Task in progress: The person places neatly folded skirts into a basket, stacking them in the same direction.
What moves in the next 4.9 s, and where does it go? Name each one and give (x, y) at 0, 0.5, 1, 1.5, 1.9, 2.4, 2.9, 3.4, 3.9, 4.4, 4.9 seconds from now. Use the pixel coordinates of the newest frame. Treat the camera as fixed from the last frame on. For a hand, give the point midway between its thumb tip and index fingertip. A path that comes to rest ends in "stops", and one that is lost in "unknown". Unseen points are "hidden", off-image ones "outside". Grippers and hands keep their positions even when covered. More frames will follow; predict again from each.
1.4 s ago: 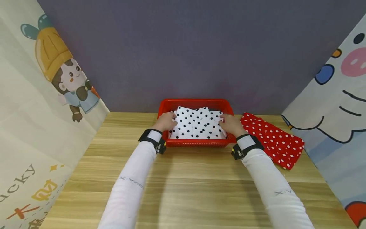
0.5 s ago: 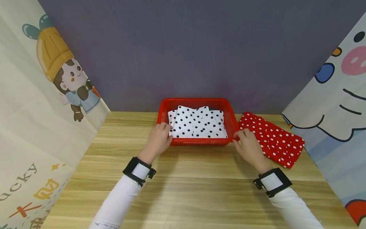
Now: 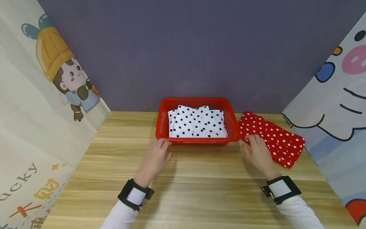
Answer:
red skirt with white polka dots: (273, 138) (273, 138) (272, 139) (272, 146) (272, 154) (273, 161) (270, 168) (260, 173) (248, 175) (235, 175) (222, 176)
left hand: (171, 149) (172, 162) (176, 167) (182, 170) (188, 170) (202, 172) (215, 180) (224, 185) (228, 191) (216, 191) (204, 188)
right hand: (248, 143) (259, 139) (257, 143) (263, 154) (267, 167) (268, 172) (268, 182) (257, 189) (244, 191) (234, 189) (242, 180)

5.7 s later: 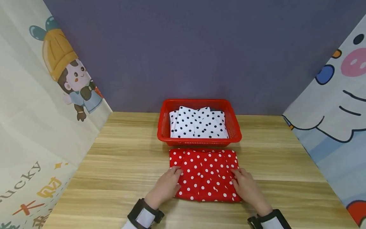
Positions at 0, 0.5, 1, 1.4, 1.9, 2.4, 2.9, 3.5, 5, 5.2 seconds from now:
red skirt with white polka dots: (205, 174) (198, 173) (197, 173) (197, 173) (197, 173) (197, 173) (197, 173) (197, 174) (202, 164) (202, 158)
left hand: (183, 181) (176, 178) (175, 176) (175, 168) (171, 165) (171, 167) (171, 167) (172, 169) (173, 159) (173, 153)
right hand: (234, 178) (227, 177) (224, 175) (226, 170) (227, 166) (226, 167) (225, 167) (225, 169) (232, 158) (232, 151)

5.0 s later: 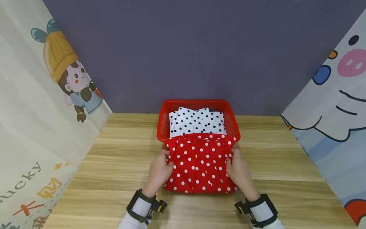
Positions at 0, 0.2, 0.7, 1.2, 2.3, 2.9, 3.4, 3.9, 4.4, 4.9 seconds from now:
red skirt with white polka dots: (201, 163) (201, 158) (201, 143) (202, 131) (199, 115) (199, 118) (198, 121) stops
left hand: (172, 159) (172, 153) (173, 138) (175, 126) (175, 110) (178, 115) (177, 116) (177, 119) (177, 122) (181, 118)
right hand: (230, 157) (230, 151) (230, 136) (229, 123) (227, 106) (223, 112) (220, 114) (218, 117) (217, 120) (215, 119)

